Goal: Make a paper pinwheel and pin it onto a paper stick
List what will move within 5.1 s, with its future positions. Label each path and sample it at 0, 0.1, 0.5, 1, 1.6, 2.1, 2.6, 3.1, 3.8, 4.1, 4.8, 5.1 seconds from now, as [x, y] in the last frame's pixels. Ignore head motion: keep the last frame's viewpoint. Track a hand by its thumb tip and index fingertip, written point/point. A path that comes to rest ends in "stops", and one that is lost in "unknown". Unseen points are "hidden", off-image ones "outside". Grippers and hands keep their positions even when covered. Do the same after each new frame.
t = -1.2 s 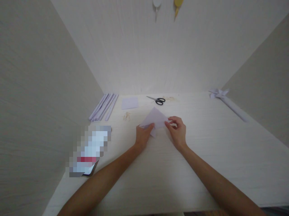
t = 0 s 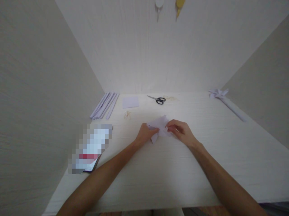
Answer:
left hand: [158, 129]/[158, 129] [158, 130]/[159, 130] [159, 131]/[160, 130] stops
right hand: [168, 128]/[166, 127] [169, 127]/[167, 123] [166, 129]/[164, 127] [163, 131]/[165, 125] [163, 133]/[164, 124] [163, 132]/[164, 124] [162, 133]/[164, 124] [163, 134]/[164, 124] [163, 133]/[165, 123] [163, 133]/[166, 123] [164, 130]/[172, 113] [164, 132]/[170, 113]

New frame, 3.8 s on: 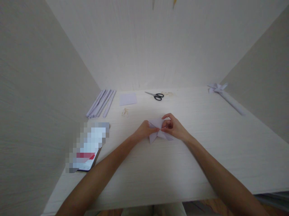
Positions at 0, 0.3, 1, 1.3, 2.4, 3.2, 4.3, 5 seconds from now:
lavender paper pinwheel head: [160, 129] [160, 129] [160, 126] [161, 127] [160, 119] [159, 119] [159, 125] [159, 126]
left hand: [160, 130]/[159, 130] [160, 129]/[159, 128] [159, 128]/[160, 124] [159, 129]/[161, 125] [160, 123]/[160, 126] [157, 122]/[157, 126] [158, 127]/[156, 129] [159, 127]/[156, 130]
right hand: [161, 130]/[163, 120] [161, 129]/[164, 120] [162, 127]/[170, 109] [162, 129]/[168, 109] [162, 121]/[176, 110] [160, 123]/[170, 111] [167, 128]/[167, 129] [161, 127]/[163, 128]

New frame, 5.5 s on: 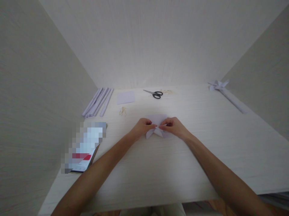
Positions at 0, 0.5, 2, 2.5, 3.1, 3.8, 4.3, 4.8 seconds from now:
lavender paper pinwheel head: [157, 125] [157, 125] [157, 125] [158, 124] [160, 122] [160, 119] stops
left hand: [157, 126]/[154, 129] [157, 126]/[154, 129] [158, 126]/[154, 129] [157, 126]/[154, 129] [157, 124]/[157, 126] [158, 121]/[157, 120] [159, 122]/[158, 123] [158, 122]/[157, 124]
right hand: [159, 127]/[160, 129] [159, 127]/[160, 128] [159, 125]/[160, 128] [160, 125]/[165, 110] [159, 125]/[168, 108] [161, 120]/[172, 108] [161, 121]/[172, 108] [160, 121]/[172, 111]

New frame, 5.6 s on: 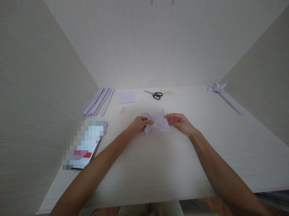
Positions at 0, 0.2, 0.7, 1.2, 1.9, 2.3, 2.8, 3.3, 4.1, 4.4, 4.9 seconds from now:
right hand: [168, 123]/[165, 118] [168, 128]/[167, 125] [163, 122]/[163, 124] [161, 123]/[161, 124] [159, 126]/[161, 127] [159, 126]/[161, 127] [158, 126]/[161, 127] [158, 126]/[161, 127] [158, 125]/[161, 126] [158, 125]/[162, 127] [160, 124]/[165, 113]

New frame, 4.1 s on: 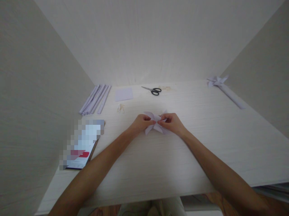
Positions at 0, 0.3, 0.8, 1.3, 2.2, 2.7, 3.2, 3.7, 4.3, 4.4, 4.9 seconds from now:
lavender paper pinwheel head: [156, 122] [156, 123] [157, 121] [157, 120] [158, 119] [156, 124] [147, 136] [150, 137] [147, 109] [147, 110] [152, 111]
small gold pin: hidden hidden hidden hidden hidden hidden hidden [143, 106] [166, 107] [163, 109] [155, 116]
left hand: [156, 122]/[153, 125] [157, 123]/[154, 125] [156, 122]/[156, 122] [156, 122]/[157, 122] [156, 121]/[157, 121] [152, 123]/[153, 123] [142, 132]/[149, 130] [144, 134]/[151, 132] [146, 112]/[146, 115] [145, 112]/[145, 115] [150, 114]/[150, 117]
right hand: [157, 122]/[161, 123] [157, 122]/[161, 124] [159, 121]/[164, 109] [158, 121]/[164, 108] [160, 120]/[163, 108] [162, 109]/[162, 112] [130, 103]/[130, 103] [143, 108]/[144, 106] [168, 107]/[167, 103] [168, 110]/[166, 107] [156, 116]/[154, 118]

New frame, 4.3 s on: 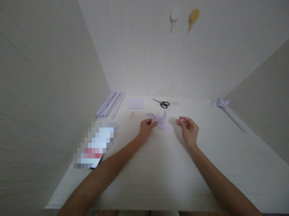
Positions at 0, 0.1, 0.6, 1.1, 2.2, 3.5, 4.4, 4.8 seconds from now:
lavender paper pinwheel head: [159, 120] [158, 120] [163, 122] [163, 123] [164, 124] stops
small gold pin: [177, 121] [174, 122] [165, 127] [166, 127] [164, 127] hidden hidden hidden
left hand: [158, 122]/[157, 125] [157, 122]/[156, 125] [161, 125]/[161, 127] [161, 126]/[161, 127] [162, 126]/[161, 129] [162, 127]/[163, 129] stops
right hand: [179, 120]/[177, 117] [178, 123]/[176, 120] [167, 127]/[165, 129] [167, 126]/[167, 129] [165, 127]/[167, 133] stops

